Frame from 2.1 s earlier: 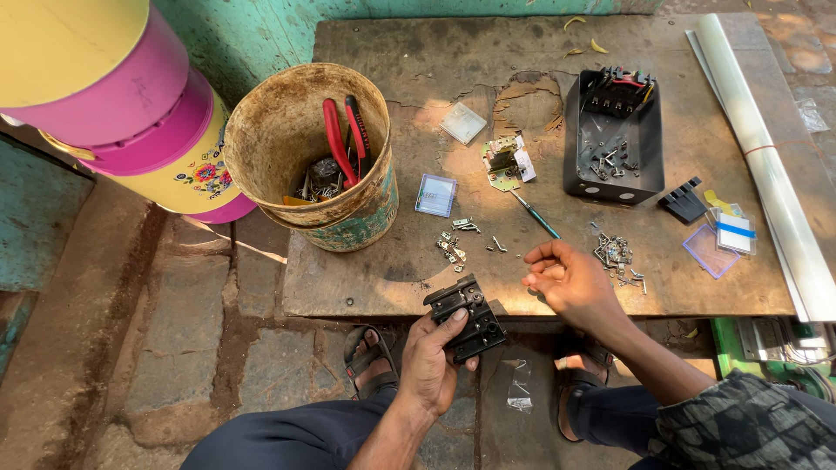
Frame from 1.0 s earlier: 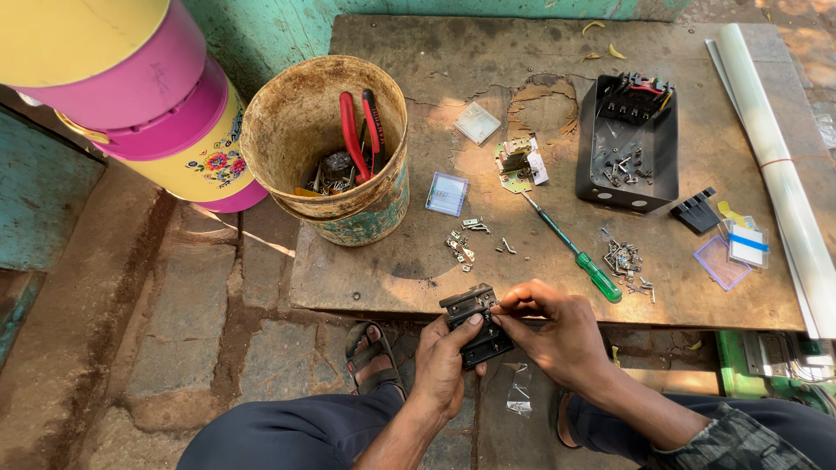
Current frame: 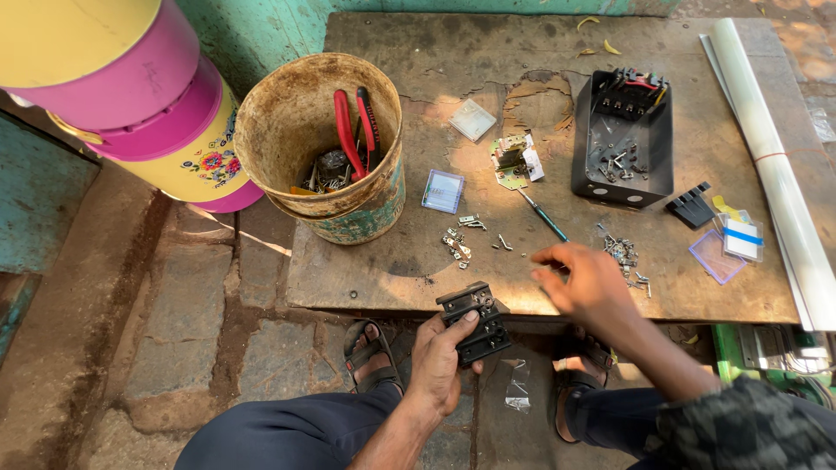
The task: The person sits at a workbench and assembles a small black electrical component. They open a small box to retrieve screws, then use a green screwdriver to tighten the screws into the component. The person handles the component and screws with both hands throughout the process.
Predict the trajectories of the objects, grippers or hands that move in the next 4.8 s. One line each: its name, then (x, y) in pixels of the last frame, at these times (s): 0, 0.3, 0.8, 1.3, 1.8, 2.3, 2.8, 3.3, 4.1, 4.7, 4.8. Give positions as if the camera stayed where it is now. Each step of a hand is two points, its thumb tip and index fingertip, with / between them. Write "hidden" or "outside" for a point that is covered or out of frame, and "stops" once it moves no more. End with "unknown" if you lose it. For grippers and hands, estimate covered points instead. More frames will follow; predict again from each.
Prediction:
green-handled screwdriver: (559, 235) (559, 235) (559, 235) (559, 235) (559, 235) (559, 235) (574, 244) (628, 222) (583, 278) (582, 282) (581, 286)
small metal screw: (522, 255) (525, 254) (498, 285) (487, 307) (492, 311) hidden hidden hidden hidden hidden hidden
right hand: (537, 276)/(540, 263) (533, 261)/(533, 250) (506, 294)/(504, 288) (498, 320)/(493, 304) (503, 322)/(501, 313) (508, 314)/(513, 307) (577, 267)/(592, 257) (681, 221)/(685, 211) (617, 268)/(685, 242) (612, 276)/(681, 248) (610, 283)/(677, 252)

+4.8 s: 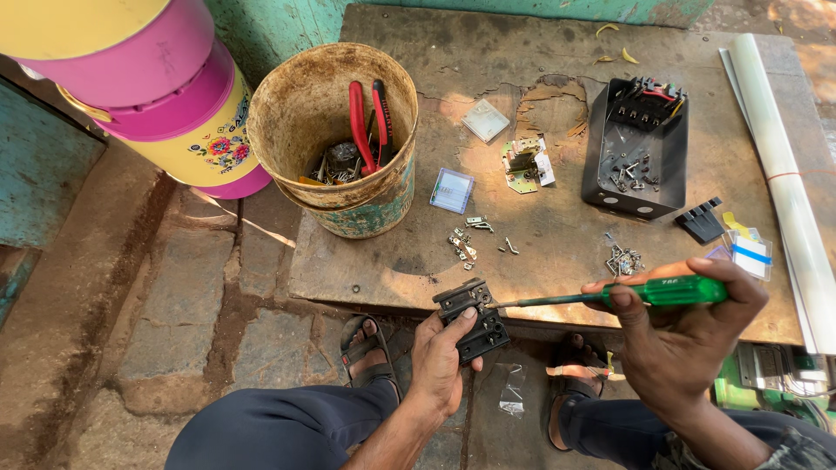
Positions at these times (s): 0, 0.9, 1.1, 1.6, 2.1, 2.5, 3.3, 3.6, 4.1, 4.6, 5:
green-handled screwdriver: (606, 298) (600, 326) (600, 328) (600, 331) (583, 344) (593, 335) (597, 340) (606, 343) (596, 355) (548, 372) (545, 363)
left hand: (468, 310)/(475, 314) (470, 310)/(475, 317) (468, 311)/(475, 316) (470, 312)/(476, 316) (475, 316)/(482, 313) (479, 319)/(483, 316) (482, 326)/(476, 319) (480, 327)/(475, 320) (494, 335)/(490, 319) (484, 326)/(480, 319) (481, 326)/(476, 317)
right hand: (621, 294)/(693, 267) (599, 333)/(687, 319) (594, 337)/(678, 319) (591, 342)/(671, 322) (567, 355)/(642, 338) (582, 344)/(667, 318) (591, 343)/(689, 339) (606, 343)/(710, 338) (588, 374)/(669, 349) (597, 428)/(580, 373) (591, 402)/(595, 371)

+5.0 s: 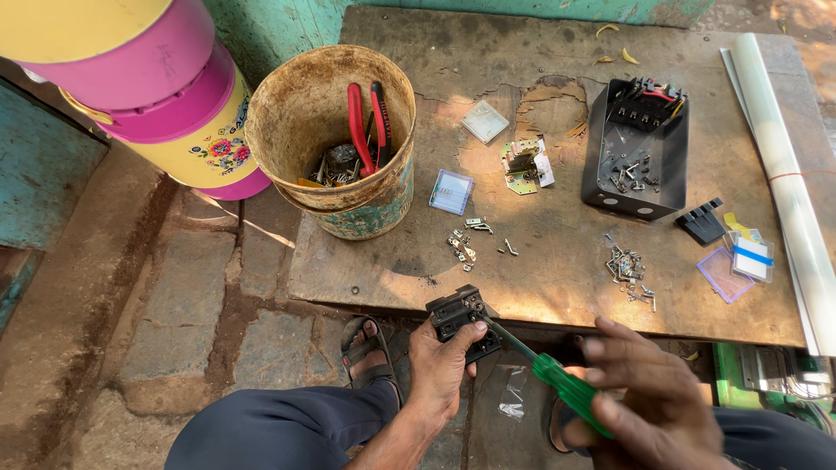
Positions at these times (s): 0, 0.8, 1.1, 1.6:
black plastic electrical component: (464, 324) (459, 322) (460, 322) (420, 294)
green-handled screwdriver: (543, 366) (537, 363) (539, 363) (538, 324)
left hand: (481, 327)/(476, 319) (477, 327)/(472, 319) (478, 327)/(471, 318) (443, 300)/(429, 295)
right hand: (591, 405)/(594, 374) (575, 413)/(572, 389) (562, 412)/(576, 401) (569, 362)/(585, 331)

